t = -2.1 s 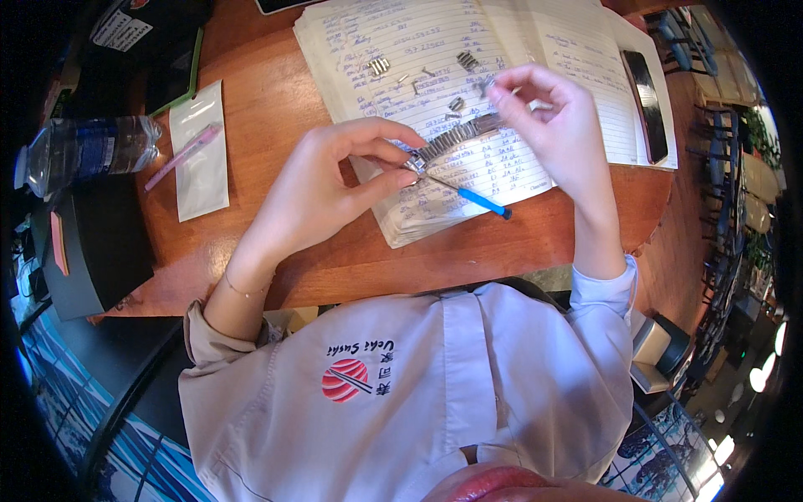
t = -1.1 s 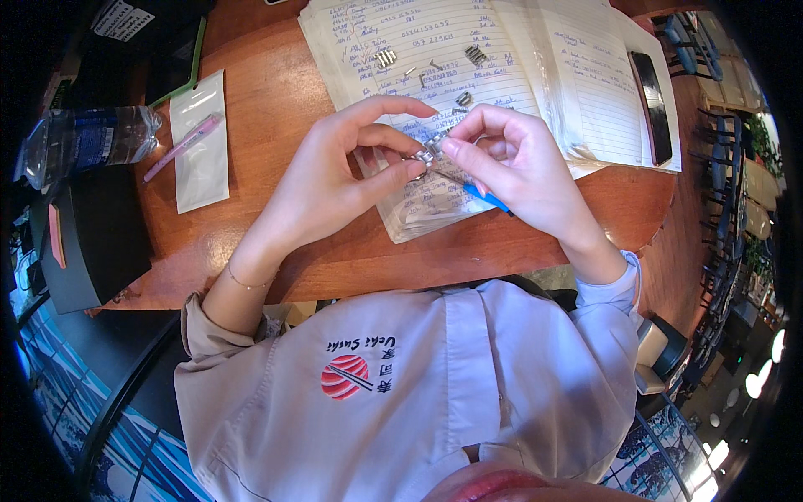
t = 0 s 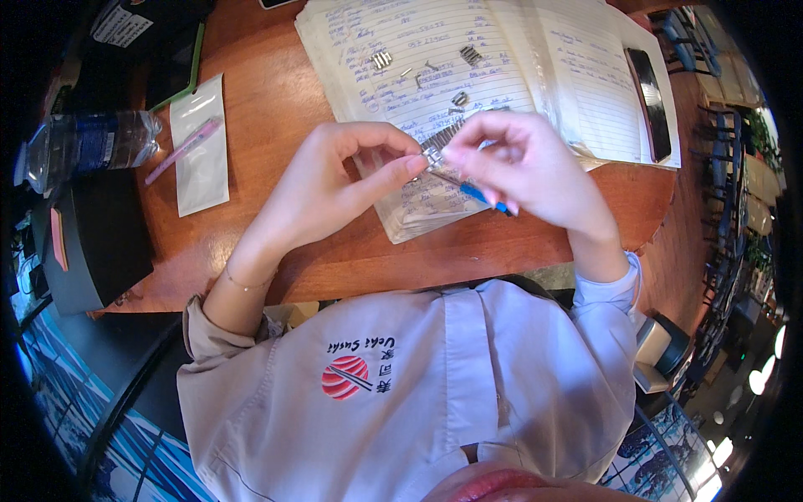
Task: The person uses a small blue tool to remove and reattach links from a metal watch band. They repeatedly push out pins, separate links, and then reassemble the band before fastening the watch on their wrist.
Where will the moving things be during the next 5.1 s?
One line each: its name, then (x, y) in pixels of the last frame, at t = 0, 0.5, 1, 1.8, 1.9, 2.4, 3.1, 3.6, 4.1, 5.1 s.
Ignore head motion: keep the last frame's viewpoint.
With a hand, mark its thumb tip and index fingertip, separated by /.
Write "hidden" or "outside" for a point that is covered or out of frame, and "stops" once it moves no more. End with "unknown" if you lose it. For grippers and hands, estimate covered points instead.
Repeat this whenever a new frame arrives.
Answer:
silver metal-band wristwatch: (432, 151) (429, 151) (428, 151) (393, 114) (389, 117) (358, 43) (392, 111) (434, 176) (431, 172) (430, 187)
left hand: (417, 166)/(411, 166) (405, 166)/(400, 167) (406, 162)/(400, 165) (337, 144)/(344, 113) (343, 130)/(351, 102) (312, 58)/(334, 30) (377, 117)/(380, 101) (414, 194)/(415, 183) (418, 200)/(426, 186) (418, 191)/(417, 183)
right hand: (453, 148)/(451, 157) (535, 95)/(531, 76) (536, 99)/(525, 73) outside outside outside (397, 66)/(405, 54) (438, 155)/(425, 151) (445, 177)/(435, 173) (429, 173)/(425, 177)

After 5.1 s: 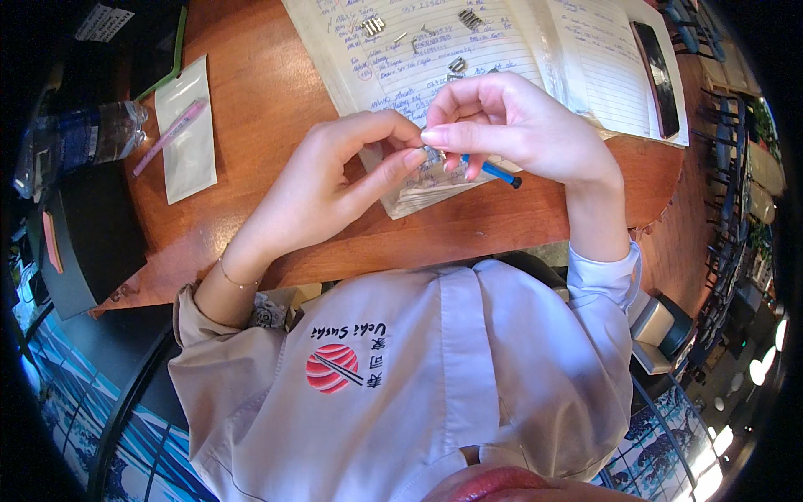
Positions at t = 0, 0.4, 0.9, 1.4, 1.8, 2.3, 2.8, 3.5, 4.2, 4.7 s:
silver metal-band wristwatch: (430, 157) (433, 138) (436, 135) (437, 132) (436, 133) (429, 127) (417, 132) (413, 132) (419, 127) (402, 146)
left hand: (417, 161)/(416, 153) (418, 163)/(414, 155) (411, 157)/(409, 156) (410, 159)/(407, 155) (411, 157)/(408, 153) (411, 144)/(412, 146) (401, 125)/(415, 119) (394, 126)/(407, 125) (397, 166)/(403, 154) (380, 211)/(399, 173)
right hand: (430, 141)/(425, 147) (462, 72)/(458, 73) (513, 56)/(514, 51) (502, 90)/(505, 71) (494, 101)/(498, 88) (476, 117)/(491, 111) (450, 153)/(457, 133) (456, 122)/(457, 112) (455, 170)/(459, 144) (484, 195)/(469, 171)

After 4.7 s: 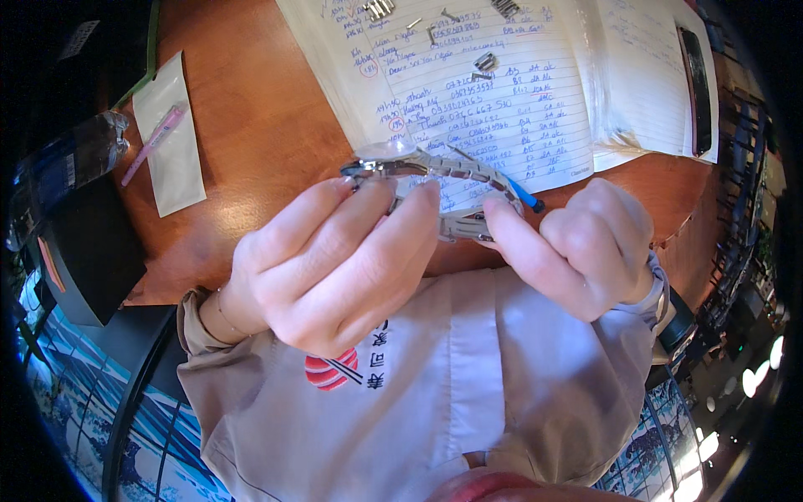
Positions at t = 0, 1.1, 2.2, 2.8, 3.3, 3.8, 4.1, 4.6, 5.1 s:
silver metal-band wristwatch: (414, 169) (417, 171) (452, 178) (438, 176) (442, 170) (424, 173) (416, 169) (403, 171) (405, 152)
left hand: (387, 244)/(410, 208) (395, 243)/(409, 210) (416, 214)/(417, 200) (408, 197)/(406, 181) (409, 200)/(414, 184) (403, 194)/(399, 180) (402, 178)/(398, 144) (408, 153)/(410, 118) (408, 114)/(404, 99)
right hand: (505, 228)/(492, 209) (498, 248)/(502, 219) (470, 221)/(468, 171) (466, 194)/(441, 153) (498, 181)/(448, 154) (480, 172)/(429, 134) (465, 172)/(424, 135) (463, 155)/(465, 133) (472, 138)/(472, 121)

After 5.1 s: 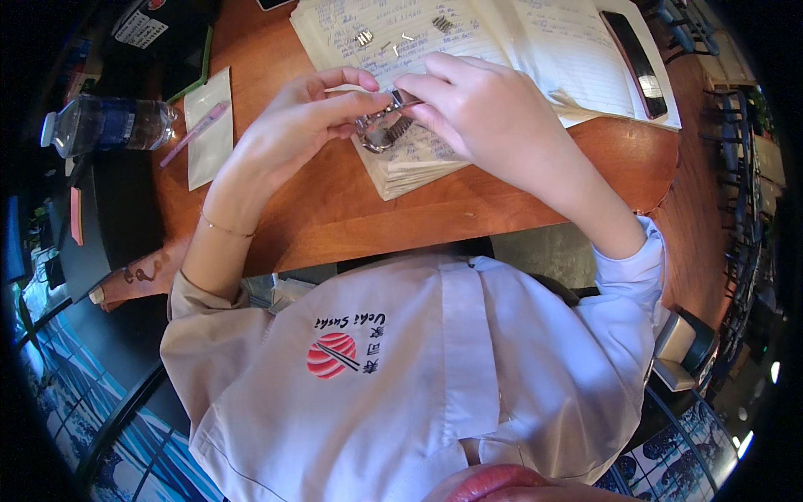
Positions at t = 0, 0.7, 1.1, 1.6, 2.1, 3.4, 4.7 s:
silver metal-band wristwatch: (381, 125) (400, 122) (403, 120) (410, 114) (406, 112) (465, 62) (376, 160)
left hand: (380, 96)/(380, 93) (384, 116)/(391, 104) (387, 131)/(392, 106) (392, 132)/(393, 107) (396, 132)/(388, 97) (419, 106)/(415, 87) (370, 127)/(374, 103)
right hand: (427, 109)/(425, 98) (466, 86)/(467, 68) (501, 45)/(495, 32) (508, 51)/(501, 39) (440, 155)/(435, 108) (505, 21)/(481, 11) (393, 127)/(394, 77)

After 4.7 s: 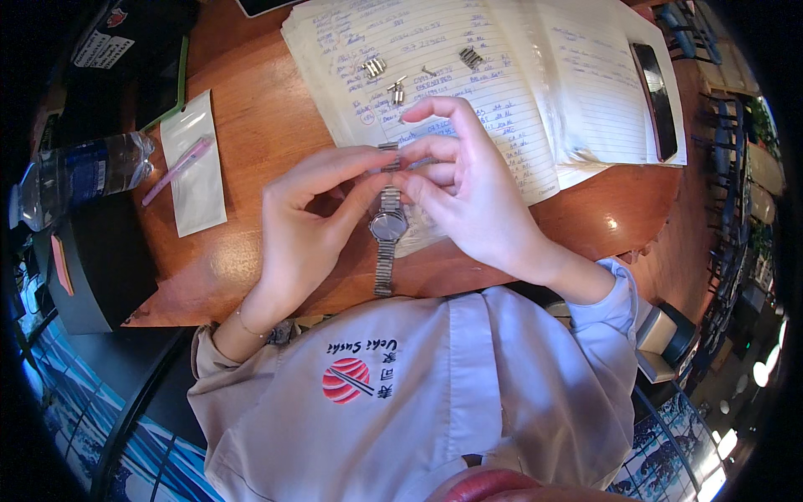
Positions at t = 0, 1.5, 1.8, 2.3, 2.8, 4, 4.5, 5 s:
left hand: (382, 182)/(387, 154) (385, 185)/(383, 142) (390, 186)/(388, 156) (418, 202)/(408, 177) (425, 204)/(396, 179) (428, 208)/(380, 174) stops
right hand: (406, 179)/(409, 119) (410, 133)/(410, 120) (427, 126)/(418, 113) (417, 151)/(413, 149) (449, 174)/(436, 163) (455, 160)/(441, 140) (450, 159)/(440, 147) (430, 181)/(423, 166)

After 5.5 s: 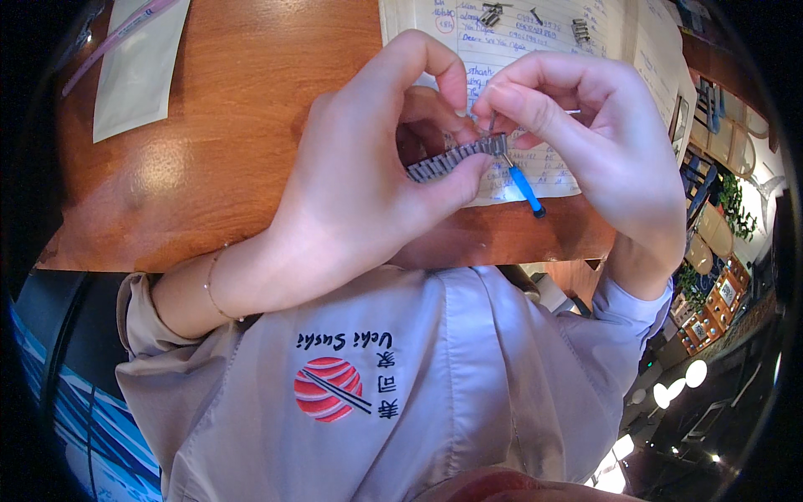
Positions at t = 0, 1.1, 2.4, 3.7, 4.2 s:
silver metal-band wristwatch: (439, 163) (445, 162) (438, 149) (466, 139) (497, 130)
left hand: (475, 166)/(447, 102) (481, 164)/(453, 99) (478, 151)/(430, 86) (555, 91)/(530, 36) (601, 117)/(579, 51)
right hand: (501, 95)/(485, 106) (492, 111)/(493, 103) (501, 137)/(482, 116) (464, 173)/(465, 119) (475, 138)/(468, 127)

